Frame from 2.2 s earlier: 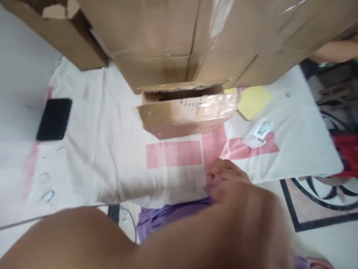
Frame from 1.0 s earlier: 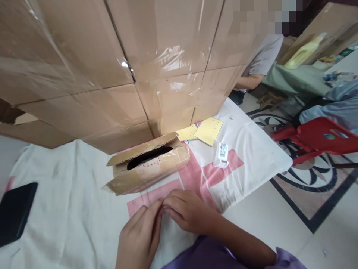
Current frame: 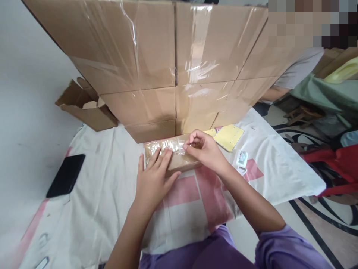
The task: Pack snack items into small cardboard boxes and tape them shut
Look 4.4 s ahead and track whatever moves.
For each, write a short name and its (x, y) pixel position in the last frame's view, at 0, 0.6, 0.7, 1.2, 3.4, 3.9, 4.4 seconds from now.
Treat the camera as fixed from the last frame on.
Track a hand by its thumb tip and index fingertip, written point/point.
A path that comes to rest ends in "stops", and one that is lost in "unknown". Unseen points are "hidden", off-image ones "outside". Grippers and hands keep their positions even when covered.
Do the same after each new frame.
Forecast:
small taped cardboard box: (173, 155) (172, 154) (172, 154) (171, 154) (249, 142) (277, 131) (266, 112)
left hand: (176, 170)/(172, 150) (173, 168)/(178, 157) stops
right hand: (183, 147)/(192, 143) (181, 151)/(187, 148) (181, 151)/(187, 148) (179, 149)/(182, 146) (271, 177)/(300, 154) (274, 140)/(300, 135) (200, 131)/(197, 116)

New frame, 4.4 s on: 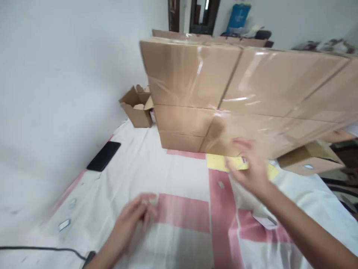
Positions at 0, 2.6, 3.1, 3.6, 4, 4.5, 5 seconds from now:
small cardboard box with torn flaps: (138, 108) hidden hidden hidden (205, 222) (186, 207) (208, 209)
purple and white soft packet: hidden hidden outside (219, 181) (239, 182) outside (207, 187)

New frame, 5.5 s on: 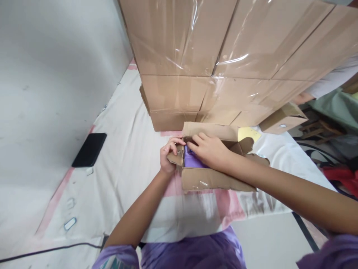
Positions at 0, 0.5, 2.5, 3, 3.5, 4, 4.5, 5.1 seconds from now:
small cardboard box with torn flaps: (217, 166) (217, 166) hidden hidden (222, 181) (217, 176) (212, 164) (214, 162)
purple and white soft packet: (196, 157) (195, 160) (212, 163) (208, 165) (215, 169) (215, 169) hidden hidden
right hand: (195, 151)/(191, 149) (205, 168)/(186, 159) (220, 170)/(218, 177) (214, 170)/(215, 175) unknown

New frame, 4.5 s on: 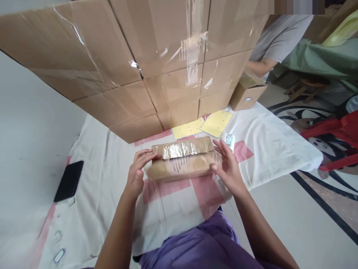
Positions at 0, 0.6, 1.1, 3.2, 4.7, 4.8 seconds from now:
left hand: (144, 173)/(157, 156) (178, 179)/(187, 165) (207, 179)/(209, 167) (227, 150)/(225, 152) (228, 155)/(225, 157) (227, 155)/(225, 158)
right hand: (214, 165)/(221, 142) (247, 155)/(248, 146) (239, 142)/(234, 135) (234, 148)/(232, 139) (229, 145)/(228, 137) (229, 146)/(229, 137)

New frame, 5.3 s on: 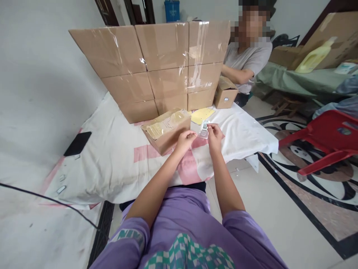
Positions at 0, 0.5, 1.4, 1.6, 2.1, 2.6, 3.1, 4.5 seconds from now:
left hand: (198, 135)/(197, 136) (184, 130)/(182, 127) (169, 136)/(169, 128) (169, 138)/(169, 132) (154, 136)/(150, 128) (155, 137)/(153, 130) (155, 137)/(152, 128) (155, 136)/(154, 133)
right hand: (209, 127)/(207, 126) (195, 126)/(194, 129) (159, 118)/(162, 118) (160, 119)/(162, 120) (148, 123)/(147, 123) (146, 118)/(147, 119) (146, 124)/(147, 125) (166, 117)/(171, 113)

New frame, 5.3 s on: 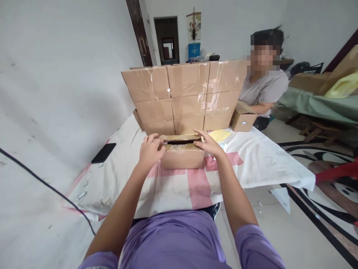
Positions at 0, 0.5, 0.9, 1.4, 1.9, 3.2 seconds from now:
left hand: (161, 147)/(164, 143) (165, 141)/(167, 144) (164, 141)/(164, 143) (162, 137)/(163, 141) (163, 140)/(162, 140) (156, 153)/(155, 155)
right hand: (194, 142)/(192, 129) (190, 138)/(185, 135) (192, 138)/(185, 135) (187, 139)/(180, 135) (186, 139)/(180, 135) (201, 165)/(211, 141)

